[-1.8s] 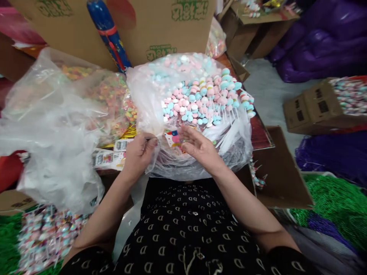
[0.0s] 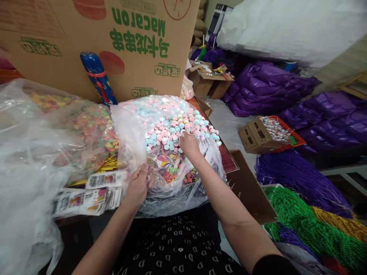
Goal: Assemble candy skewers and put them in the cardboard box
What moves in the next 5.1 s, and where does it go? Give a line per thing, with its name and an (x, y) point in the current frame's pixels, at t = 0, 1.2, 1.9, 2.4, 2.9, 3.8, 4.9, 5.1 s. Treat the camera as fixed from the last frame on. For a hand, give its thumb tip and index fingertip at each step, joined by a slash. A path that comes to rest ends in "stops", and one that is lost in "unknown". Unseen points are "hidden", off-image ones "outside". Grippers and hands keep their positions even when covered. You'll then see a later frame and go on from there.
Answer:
clear printed candy wrapper: (156, 163) (162, 165) (166, 171) (168, 172) (172, 175) (170, 148) stops
pastel marshmallow candy skewer: (183, 135) (188, 162) (194, 169) (194, 173) (191, 178) (182, 171) (183, 171) (181, 169)
left hand: (150, 163)/(150, 172) (160, 163)/(154, 172) (167, 170)/(158, 176) (169, 170)/(161, 178) (176, 174)/(167, 181) (179, 150)/(180, 160) (181, 150)/(182, 160) (183, 150)/(183, 159)
right hand: (181, 139)/(180, 136) (211, 172)/(207, 170) (218, 175)/(212, 173) (219, 178)/(215, 176) (215, 183)/(210, 183) (194, 188)/(189, 184) (196, 185)/(190, 192) (193, 184)/(187, 187)

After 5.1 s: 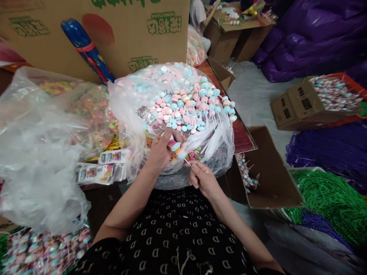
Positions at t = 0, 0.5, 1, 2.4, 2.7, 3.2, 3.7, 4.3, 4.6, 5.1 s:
clear printed candy wrapper: (158, 128) (161, 130) (157, 133) (158, 137) (170, 148) (174, 150) (172, 151) (170, 150) (168, 150) (166, 149)
pastel marshmallow candy skewer: (176, 148) (179, 146) (178, 152) (188, 152) (208, 142) (209, 141) (194, 136) (191, 134) (194, 132) (196, 130)
left hand: (173, 127)/(177, 137) (167, 126)/(168, 120) (171, 126)/(172, 135) (164, 131)/(161, 130) (182, 142)/(177, 143) (180, 145)/(176, 143) (172, 142)/(171, 150) (168, 143)/(165, 149) (171, 148)/(166, 153) (165, 144)/(161, 154)
right hand: (191, 164)/(187, 166) (193, 163)/(190, 162) (196, 165)/(189, 173) (193, 162)/(190, 166) (195, 159)/(187, 154) (194, 150)/(194, 160) (183, 153)/(185, 155) (179, 153)/(187, 159) (186, 146)/(189, 154) (181, 150)/(184, 149)

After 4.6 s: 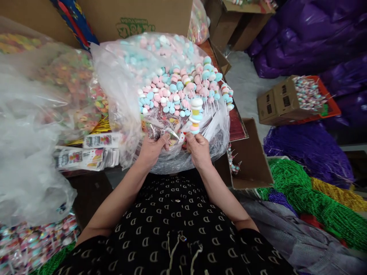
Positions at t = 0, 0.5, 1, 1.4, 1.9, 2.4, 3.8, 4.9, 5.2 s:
clear printed candy wrapper: (167, 134) (165, 133) (166, 134) (167, 132) (165, 134) (170, 137) (172, 138) (161, 127) (168, 131)
pastel marshmallow candy skewer: (196, 116) (199, 114) (199, 114) (198, 117) (199, 116) (200, 117) (192, 121) (195, 143) (198, 144)
left hand: (171, 132)/(164, 138) (166, 128)/(159, 139) (165, 127)/(160, 135) (165, 125)/(159, 135) (164, 127)/(159, 137) (172, 131)/(166, 136) (168, 129)/(165, 137) (161, 116)/(159, 133) (166, 118)/(159, 129)
right hand: (187, 131)/(188, 140) (183, 134)/(184, 134) (184, 133)/(189, 140) (186, 133)/(185, 133) (184, 133)/(183, 134) (185, 132)/(189, 142) (181, 142)/(180, 138) (203, 158)/(202, 169) (210, 158)/(213, 169)

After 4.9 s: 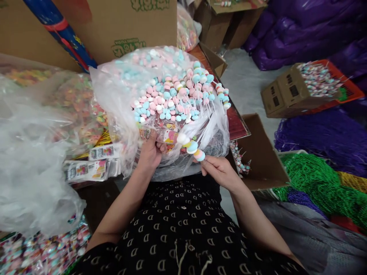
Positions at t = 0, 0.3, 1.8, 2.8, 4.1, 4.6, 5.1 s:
clear printed candy wrapper: (157, 134) (163, 137) (166, 137) (164, 129) (163, 130) (163, 129) (156, 130)
pastel marshmallow candy skewer: (192, 147) (195, 147) (182, 148) (177, 144) (180, 150) stops
left hand: (155, 123)/(156, 140) (159, 125)/(155, 137) (172, 127)/(175, 131) (186, 137)/(181, 137) (179, 134)/(181, 136) (178, 136)/(181, 128) (169, 129)/(176, 132)
right hand: (201, 161)/(201, 173) (208, 160)/(212, 171) (195, 158)/(192, 161) (185, 159)/(182, 163) (188, 161)/(188, 162) (190, 158)/(187, 158) (191, 159)/(186, 165)

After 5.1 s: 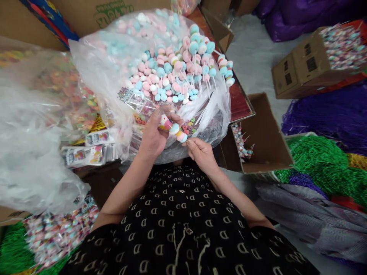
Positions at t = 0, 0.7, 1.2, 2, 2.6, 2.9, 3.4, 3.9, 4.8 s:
clear printed candy wrapper: (147, 109) (152, 105) (142, 113) (165, 132) (168, 134) (175, 139) (177, 141) (178, 144) (180, 146)
pastel marshmallow candy skewer: (175, 130) (177, 131) (198, 119) (177, 118) (179, 122) (183, 121) (183, 123) (189, 124) (187, 126)
left hand: (161, 107)/(170, 111) (166, 114)/(169, 110) (146, 105)/(144, 110) (177, 125)/(177, 129) (180, 125)/(182, 124) (183, 134)/(184, 132) (187, 137)/(177, 137) (186, 135)/(183, 138) (186, 135)/(181, 140)
right hand: (187, 140)/(183, 148) (186, 145)/(182, 150) (195, 140)/(194, 139) (179, 136)/(177, 146) (174, 120)/(170, 117) (179, 117)/(175, 116) (178, 116)/(177, 121) (181, 112)/(180, 125) (197, 98)/(183, 106)

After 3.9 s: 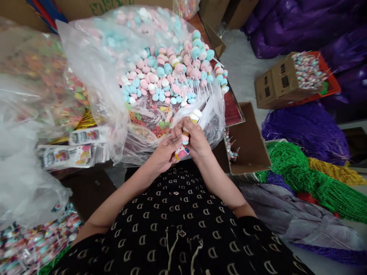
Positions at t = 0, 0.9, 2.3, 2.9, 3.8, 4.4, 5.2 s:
pastel marshmallow candy skewer: (190, 128) (187, 129) (193, 121) (194, 120) (195, 122) (191, 118) (183, 115)
left hand: (186, 138)/(181, 141) (186, 138)/(179, 142) (184, 144)/(182, 142) (186, 143)/(180, 149) (187, 142)/(179, 149) (180, 141)/(175, 148) (179, 137)/(178, 144)
right hand: (184, 115)/(180, 127) (200, 103)/(183, 109) (179, 112)/(179, 114) (187, 109)/(180, 108) (199, 97)/(191, 109) (203, 106)/(192, 93) (182, 116)/(180, 112)

